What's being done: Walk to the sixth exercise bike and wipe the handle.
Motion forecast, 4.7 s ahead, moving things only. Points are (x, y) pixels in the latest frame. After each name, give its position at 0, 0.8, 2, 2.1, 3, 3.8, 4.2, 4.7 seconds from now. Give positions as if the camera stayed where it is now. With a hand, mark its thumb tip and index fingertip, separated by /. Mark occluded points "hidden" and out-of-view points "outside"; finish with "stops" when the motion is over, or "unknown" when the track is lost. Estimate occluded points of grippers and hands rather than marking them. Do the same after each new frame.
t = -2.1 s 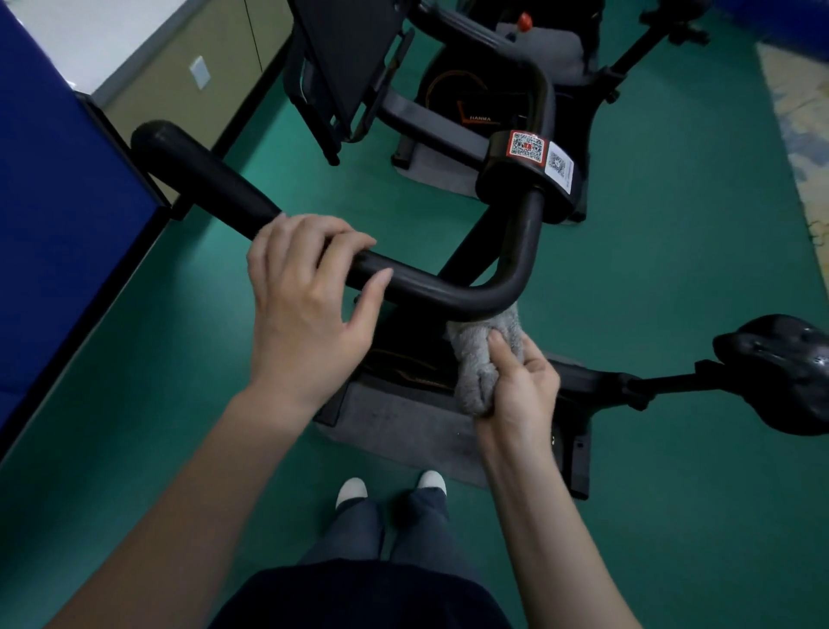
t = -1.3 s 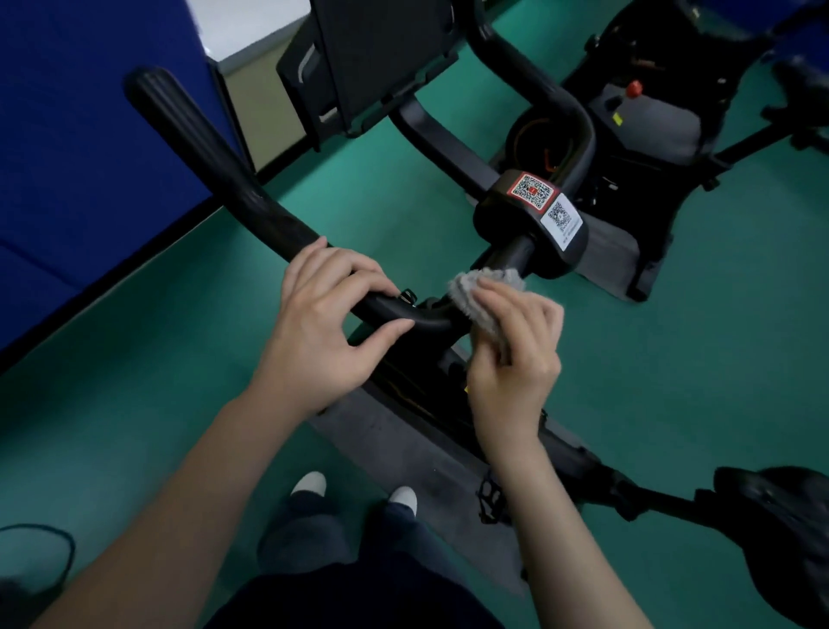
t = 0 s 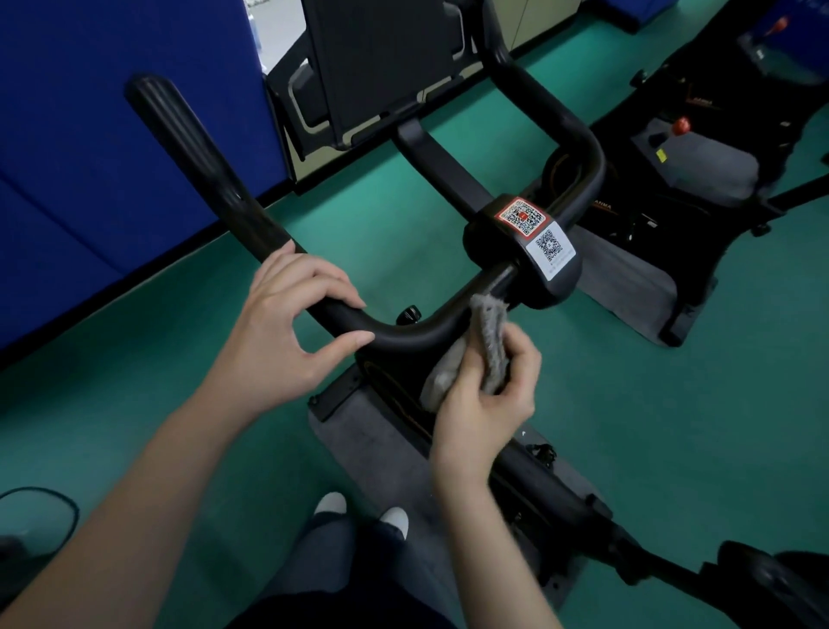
gray cleaning cloth: (474, 348) (473, 375) (396, 303) (391, 296) (515, 401) (354, 284) (244, 220) (217, 160)
left hand: (376, 329)/(361, 307) (374, 327)/(359, 308) (375, 325)/(352, 291) (376, 323)/(351, 282) (383, 347)/(382, 297) (254, 299)/(248, 254) (185, 201)/(163, 143) (176, 209)/(141, 127)
right hand: (477, 343)/(492, 326) (476, 367)/(483, 354) (396, 303)/(388, 297) (390, 298)/(383, 296) (507, 399)/(498, 386) (360, 299)/(344, 279) (269, 234)/(241, 210) (240, 180)/(212, 149)

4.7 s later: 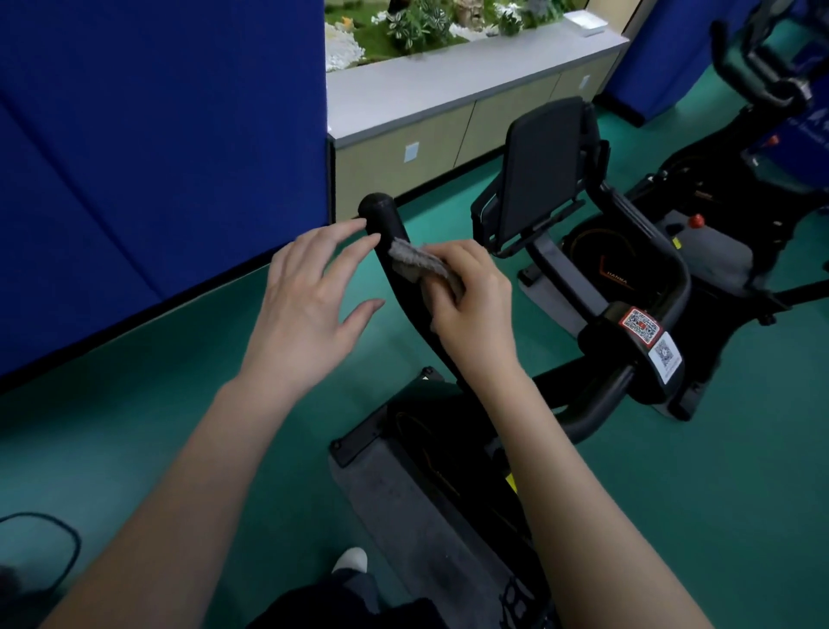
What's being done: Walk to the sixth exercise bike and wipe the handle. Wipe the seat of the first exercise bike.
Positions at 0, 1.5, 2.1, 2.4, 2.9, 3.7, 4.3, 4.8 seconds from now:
gray cleaning cloth: (422, 266) outside outside outside outside outside outside outside
left hand: (379, 300)/(369, 235) outside outside outside outside outside outside outside
right hand: (438, 283)/(420, 257) outside outside outside outside outside outside outside

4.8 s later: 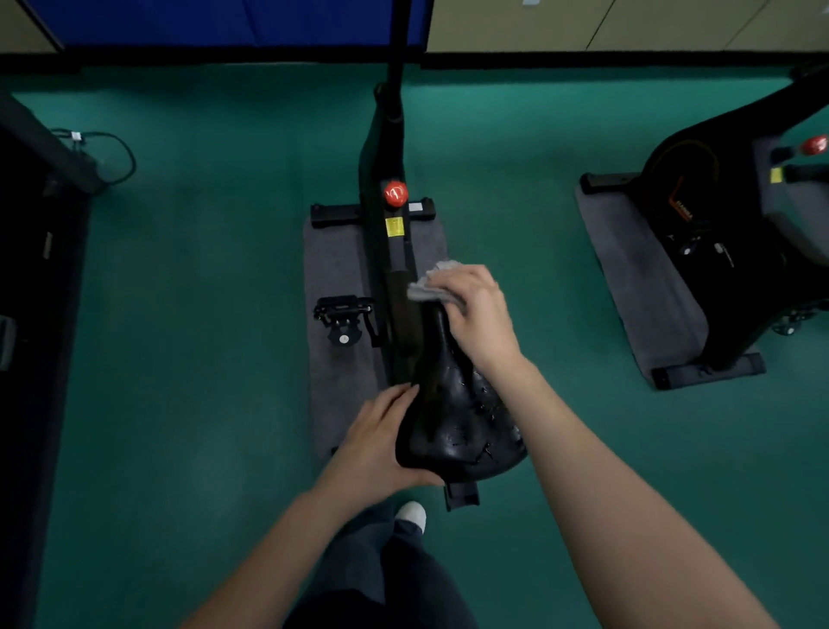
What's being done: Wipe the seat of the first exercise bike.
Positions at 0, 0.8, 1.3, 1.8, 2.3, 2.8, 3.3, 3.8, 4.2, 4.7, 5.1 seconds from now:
gray cleaning cloth: (437, 287) (479, 311) (490, 371) (475, 373) (465, 342) (414, 408) (482, 414) (545, 379) (549, 428) (554, 428) (552, 422)
left hand: (449, 484)/(417, 380) (441, 478)/(416, 384) (459, 491)/(410, 387) (473, 493)/(407, 388) (464, 490)/(392, 398) (454, 486)/(384, 408) (459, 487)/(390, 401) (433, 441)/(409, 396) (431, 439)/(414, 400) stops
right hand: (456, 302)/(433, 280) (481, 315)/(469, 310) (515, 383)/(489, 365) (503, 396)/(475, 374) (497, 360)/(468, 340) (444, 410)/(410, 404) (514, 429)/(481, 415) (546, 384)/(536, 363) (556, 443)/(550, 416) (549, 433)/(554, 413) (550, 433)/(559, 408)

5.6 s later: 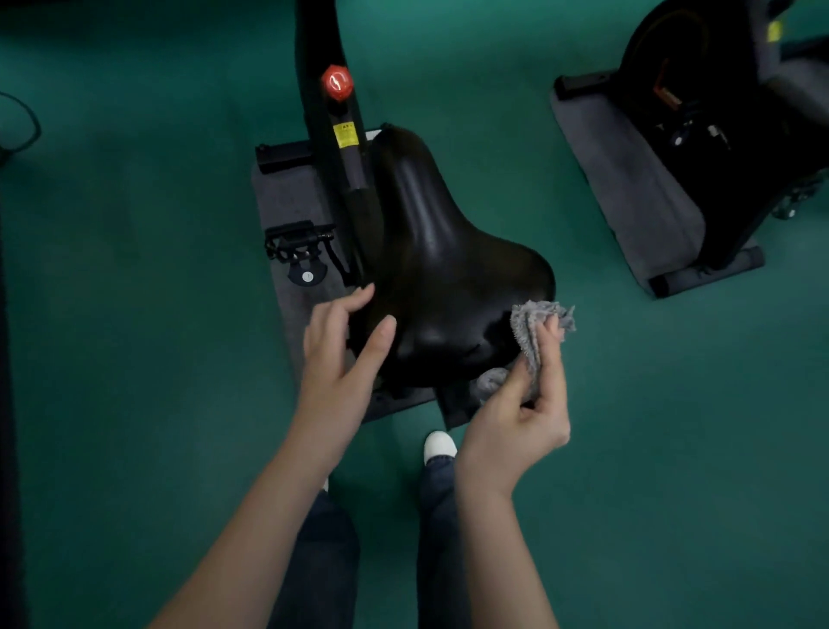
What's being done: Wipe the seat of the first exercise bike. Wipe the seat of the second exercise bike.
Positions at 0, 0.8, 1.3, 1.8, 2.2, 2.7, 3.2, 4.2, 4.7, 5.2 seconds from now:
gray cleaning cloth: (531, 335) (476, 330) (376, 378) (396, 438) (485, 497) outside outside outside outside outside
left hand: (388, 321)/(383, 288) (329, 303)/(369, 284) (317, 294)/(366, 289) (331, 303)/(362, 292) (335, 379)/(347, 322) (527, 446)/(524, 376) outside outside outside outside
right hand: (522, 361)/(537, 329) (469, 375)/(476, 327) (378, 415)/(382, 375) (402, 456)/(410, 416) (502, 483)/(516, 460) outside outside outside outside outside

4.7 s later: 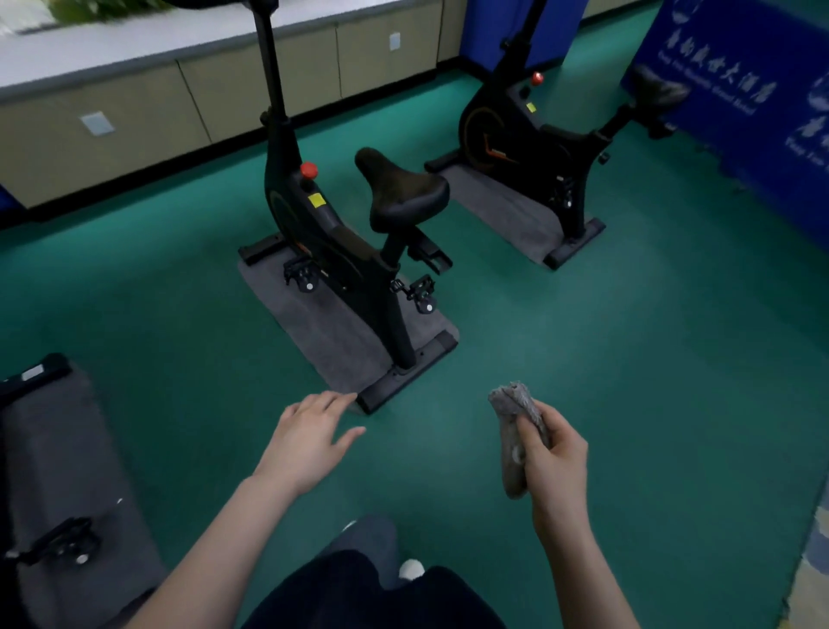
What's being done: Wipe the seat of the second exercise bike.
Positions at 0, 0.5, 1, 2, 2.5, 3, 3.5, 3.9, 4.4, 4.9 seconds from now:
gray cleaning cloth: (514, 428) (486, 264) (466, 188) (369, 154) (376, 166) (372, 197) (408, 191) (419, 187) (424, 172) (436, 167)
left hand: (364, 420)/(356, 384) (383, 284)/(368, 263) (394, 223)/(368, 203) (419, 211)/(374, 196) (419, 212)/(373, 197) (417, 207)/(374, 214) (410, 207)/(369, 216) (411, 201)/(370, 205) (414, 213)/(371, 203) (412, 221)/(371, 206)
right hand: (517, 419)/(509, 398) (487, 263)/(479, 244) (466, 189)/(456, 175) (383, 155)/(368, 157) (385, 165)/(375, 172) (376, 191)/(368, 198) (413, 188)/(405, 194) (424, 186)/(416, 189) (434, 176)/(422, 173) (443, 175)/(432, 160)

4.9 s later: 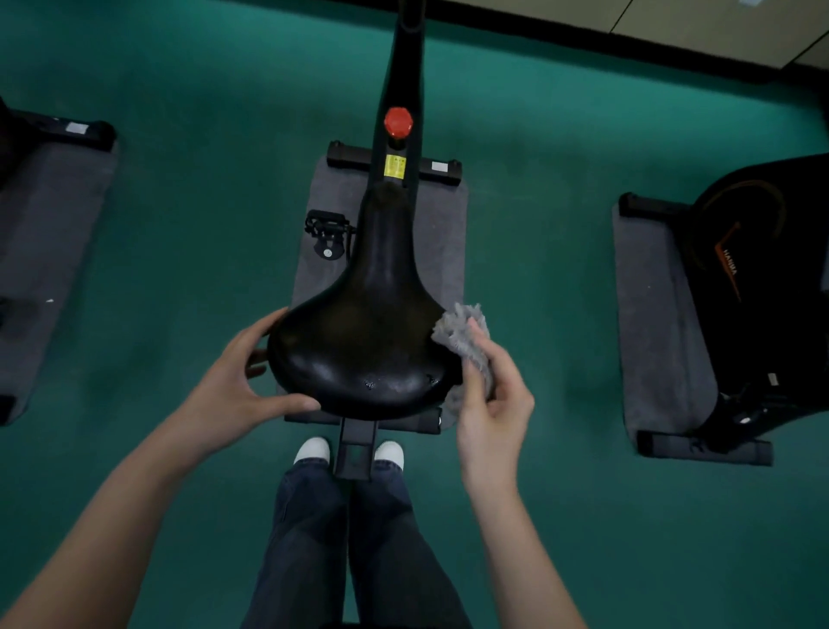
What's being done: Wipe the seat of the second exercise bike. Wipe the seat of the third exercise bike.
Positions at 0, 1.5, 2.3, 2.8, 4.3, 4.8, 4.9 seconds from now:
gray cleaning cloth: (462, 342) (449, 350) (314, 381) (305, 409) outside outside outside
left hand: (314, 407)/(295, 309) (290, 403)/(306, 302) (278, 398)/(294, 304) (265, 390)/(287, 316) outside outside outside
right hand: (465, 363)/(462, 328) (443, 373)/(454, 345) (312, 402)/(328, 380) (309, 419)/(327, 398) outside outside outside

